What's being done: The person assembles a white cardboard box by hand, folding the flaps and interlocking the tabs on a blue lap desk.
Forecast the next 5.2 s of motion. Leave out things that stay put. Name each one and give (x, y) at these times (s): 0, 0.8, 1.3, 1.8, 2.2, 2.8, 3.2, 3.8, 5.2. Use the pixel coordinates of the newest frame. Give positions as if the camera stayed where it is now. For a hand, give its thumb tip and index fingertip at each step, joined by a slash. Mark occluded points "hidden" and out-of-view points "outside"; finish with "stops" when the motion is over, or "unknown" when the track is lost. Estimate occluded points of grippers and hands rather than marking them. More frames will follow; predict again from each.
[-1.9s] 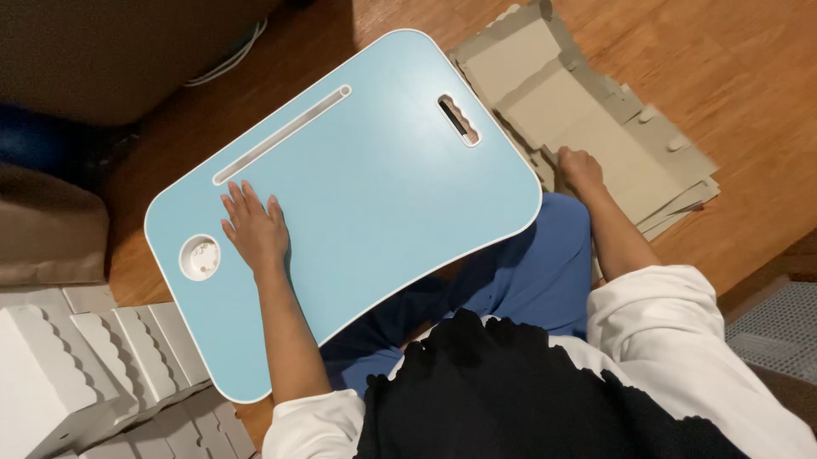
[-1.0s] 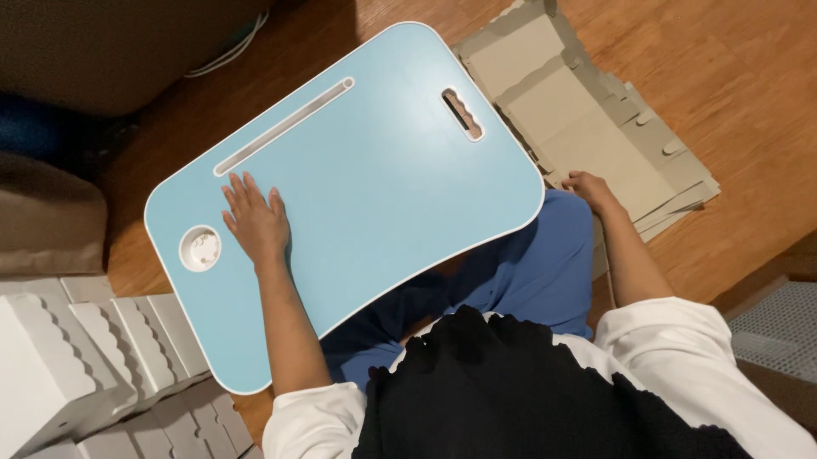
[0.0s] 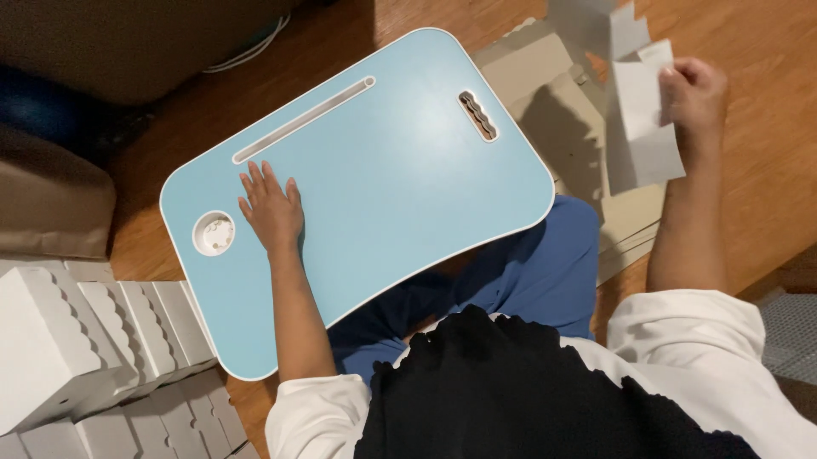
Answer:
white and brown cardboard box blank: (628, 87) (351, 160) (360, 151) (367, 172) (366, 168) (369, 181) (370, 190) (370, 187) (383, 206)
left hand: (287, 181)/(263, 164) (268, 173)/(261, 154) (307, 165)/(287, 142) (309, 201)/(289, 171) (401, 241)/(374, 204) (385, 275)/(369, 247) (377, 314)/(371, 279) (351, 259)/(345, 248) (373, 308)/(377, 285)
right hand: (664, 74)/(658, 73) (308, 227)/(310, 208) (343, 175)/(330, 146) (370, 166)/(365, 139) (377, 162)/(367, 141) (473, 275)/(438, 226) (478, 253)/(453, 239) (452, 203)/(448, 200) (481, 245)/(463, 238)

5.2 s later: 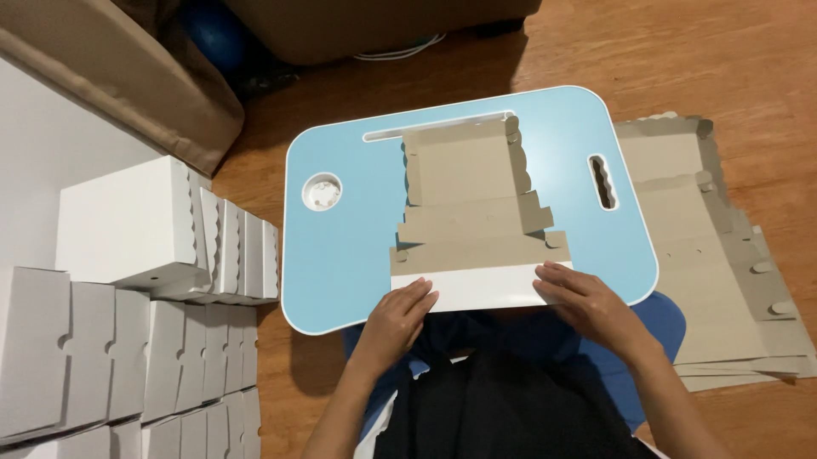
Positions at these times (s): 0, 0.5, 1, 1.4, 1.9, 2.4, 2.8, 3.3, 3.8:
left hand: (424, 313)/(437, 295) (408, 235)/(396, 202) (411, 227)/(411, 197) (490, 267)/(490, 234) (489, 267)/(489, 233) (490, 265)/(488, 232) (491, 271)/(482, 247) (495, 273)/(486, 245) (488, 274)/(474, 264)
right hand: (550, 301)/(535, 287) (557, 221)/(561, 199) (542, 206)/(551, 189) (540, 207)/(548, 188) (492, 236)/(498, 202) (476, 167)/(468, 152) (484, 189)/(480, 187) (478, 173)/(472, 176) (488, 209)/(475, 201)

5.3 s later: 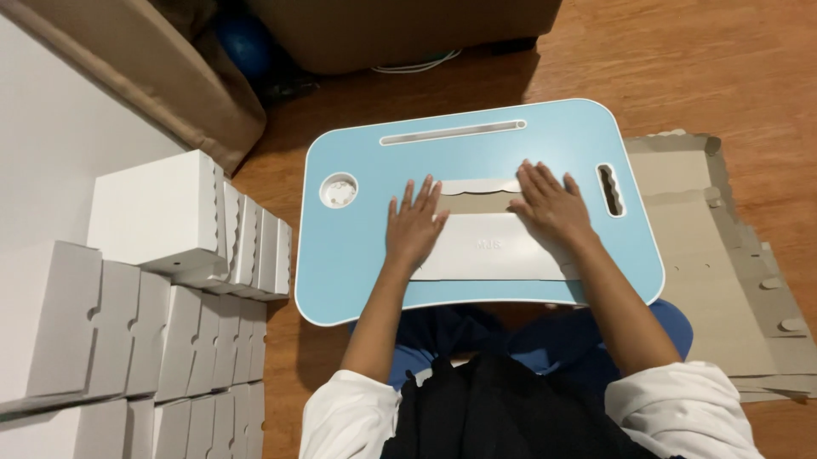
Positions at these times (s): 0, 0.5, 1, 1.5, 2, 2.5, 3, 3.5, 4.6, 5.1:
white and brown cardboard box blank: (485, 233) (490, 231) (501, 234) (486, 247) (483, 248) (476, 238) (469, 211) (468, 211) (478, 229) (477, 227)
left hand: (449, 209)/(438, 184) (411, 258)/(401, 240) (408, 261)/(400, 253) (408, 277)/(416, 291) (418, 280)/(411, 253) (466, 290)/(459, 252) (488, 278)/(471, 239) (487, 276)/(469, 237) (415, 232)/(401, 208) (459, 220)/(461, 206)
right hand: (507, 201)/(518, 171) (573, 250)/(591, 221) (582, 263)/(621, 224) (587, 294)/(572, 288) (590, 285)/(583, 262) (542, 300)/(532, 258) (473, 305)/(481, 256) (517, 256)/(506, 221) (472, 242)/(489, 208) (470, 242)/(485, 209)

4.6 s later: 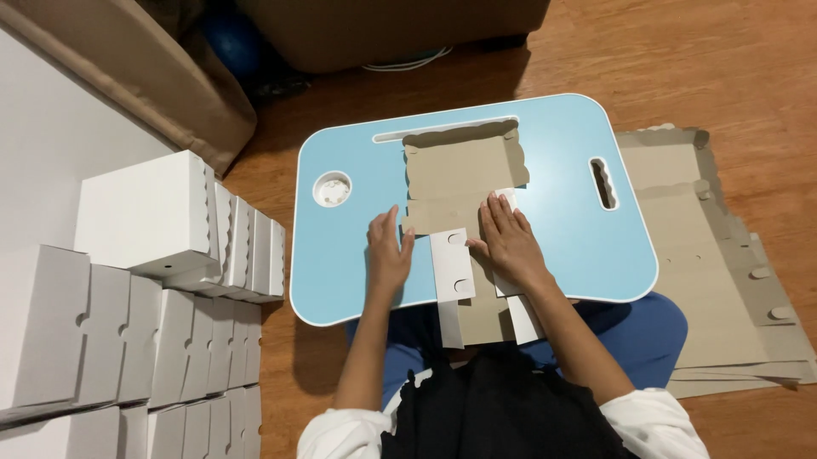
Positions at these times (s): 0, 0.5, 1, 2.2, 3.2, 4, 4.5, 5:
left hand: (410, 231)/(395, 207) (454, 218)/(455, 204) (450, 228)/(452, 212) (445, 172)/(428, 144) (459, 167)/(432, 140) (485, 321)/(475, 297) (474, 320)/(468, 296) (462, 324)/(452, 296)
right hand: (467, 240)/(483, 206) (465, 240)/(479, 207) (522, 162)/(545, 139) (468, 183)/(485, 161) (565, 258)/(562, 225) (539, 311)/(536, 291) (548, 303)/(545, 283) (549, 308)/(544, 289)

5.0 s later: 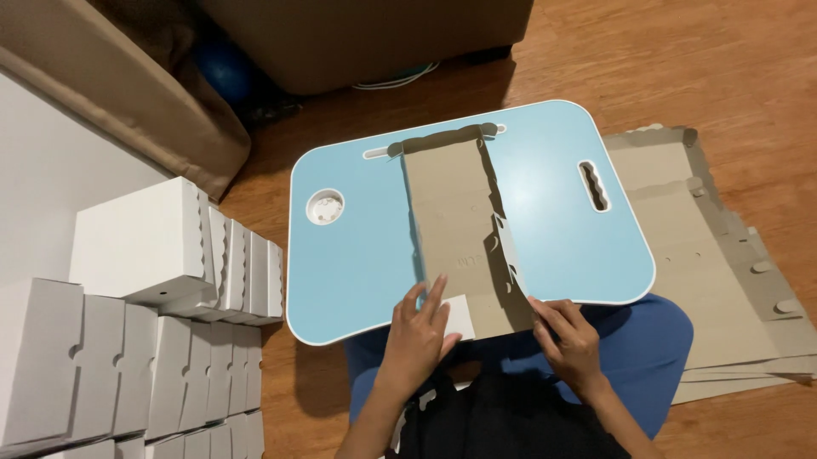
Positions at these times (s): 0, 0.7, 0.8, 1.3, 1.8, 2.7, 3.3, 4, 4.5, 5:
left hand: (455, 335)/(442, 308) (430, 298)/(427, 307) (429, 294)/(424, 310) (429, 285)/(425, 294) (438, 286)/(428, 295) (523, 339)/(514, 333) (516, 330)/(512, 334) (530, 303)/(527, 303) (522, 302)/(516, 298) (509, 287)/(508, 274)
right hand: (538, 315)/(532, 296) (528, 324)/(524, 309) (523, 324)/(521, 313) (509, 303)/(489, 287) (500, 314)/(472, 299) (523, 326)/(504, 281) (554, 270)/(549, 264) (539, 290)/(544, 267) (523, 301)/(529, 268) (509, 289)/(521, 262)

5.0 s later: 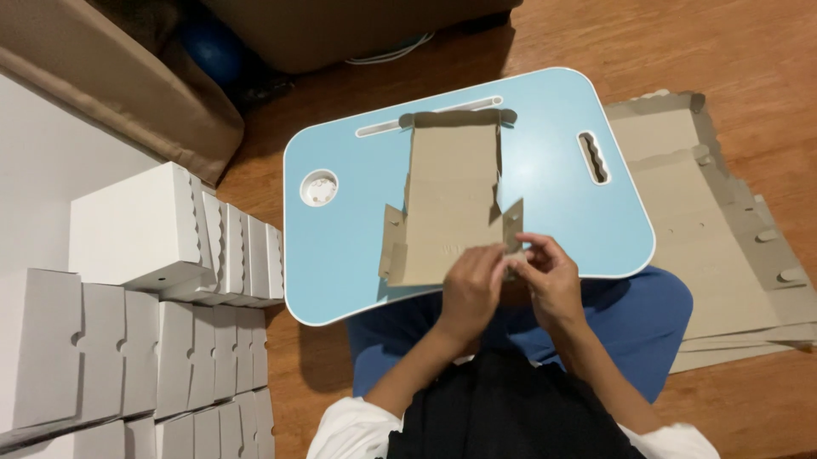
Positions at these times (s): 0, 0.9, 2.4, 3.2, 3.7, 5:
white and brown cardboard box blank: (452, 204) (442, 178) (435, 186) (433, 190) (452, 192) (459, 189)
left hand: (506, 260)/(505, 247) (466, 239)/(460, 224) (478, 248)/(480, 225) (485, 262)/(506, 222) (415, 255)/(415, 236) (457, 269)/(430, 237)
right hand: (508, 262)/(520, 235) (487, 229)/(494, 210) (490, 233)/(499, 226) (497, 237)/(496, 237) (543, 229)/(545, 219) (468, 272)/(461, 253)

